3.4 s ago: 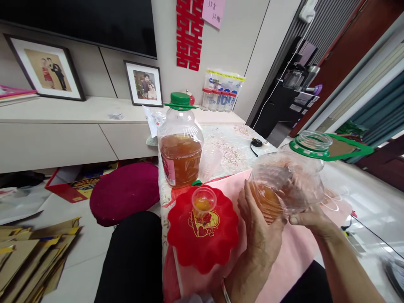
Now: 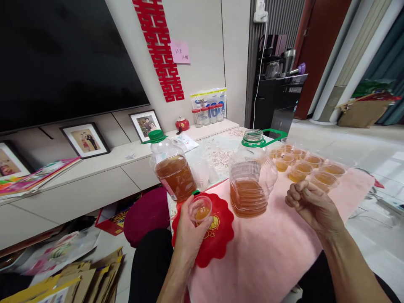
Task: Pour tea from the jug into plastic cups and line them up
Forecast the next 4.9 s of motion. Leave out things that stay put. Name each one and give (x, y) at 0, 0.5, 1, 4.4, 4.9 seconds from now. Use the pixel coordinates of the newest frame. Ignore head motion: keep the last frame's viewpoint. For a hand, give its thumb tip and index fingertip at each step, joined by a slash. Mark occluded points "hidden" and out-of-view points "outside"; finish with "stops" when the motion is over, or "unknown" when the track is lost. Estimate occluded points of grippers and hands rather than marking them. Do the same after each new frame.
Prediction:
clear plastic cup of tea: (201, 210) (238, 234) (261, 249) (273, 170) (273, 169)
left hand: (212, 214)/(194, 197) (253, 246)/(232, 214) (274, 267)/(258, 227) unknown
right hand: (302, 188)/(299, 192) (275, 217)/(273, 224) (269, 229)/(273, 238) (276, 161)/(273, 163) (277, 162)/(274, 164)

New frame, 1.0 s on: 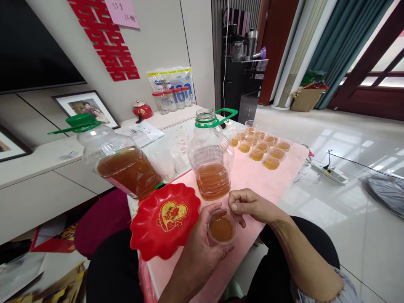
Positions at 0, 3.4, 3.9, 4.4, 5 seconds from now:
clear plastic cup of tea: (222, 228) (236, 153) stops
right hand: (229, 208)/(233, 214) (241, 144)/(238, 146) (241, 144)/(239, 147) (243, 149)/(240, 151) (238, 157)/(236, 159)

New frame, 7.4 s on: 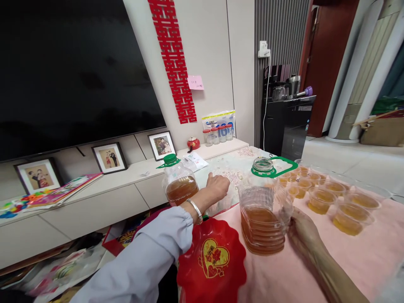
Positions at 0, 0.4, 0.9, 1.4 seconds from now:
empty clear plastic cup: hidden hidden (214, 199) (211, 240)
left hand: (225, 194)/(224, 192) (221, 188)/(224, 189) (212, 199)/(216, 200) (207, 251)/(206, 256)
right hand: (282, 203)/(281, 208) (281, 203)/(281, 209) (284, 202)/(281, 205) (291, 204)/(277, 199)

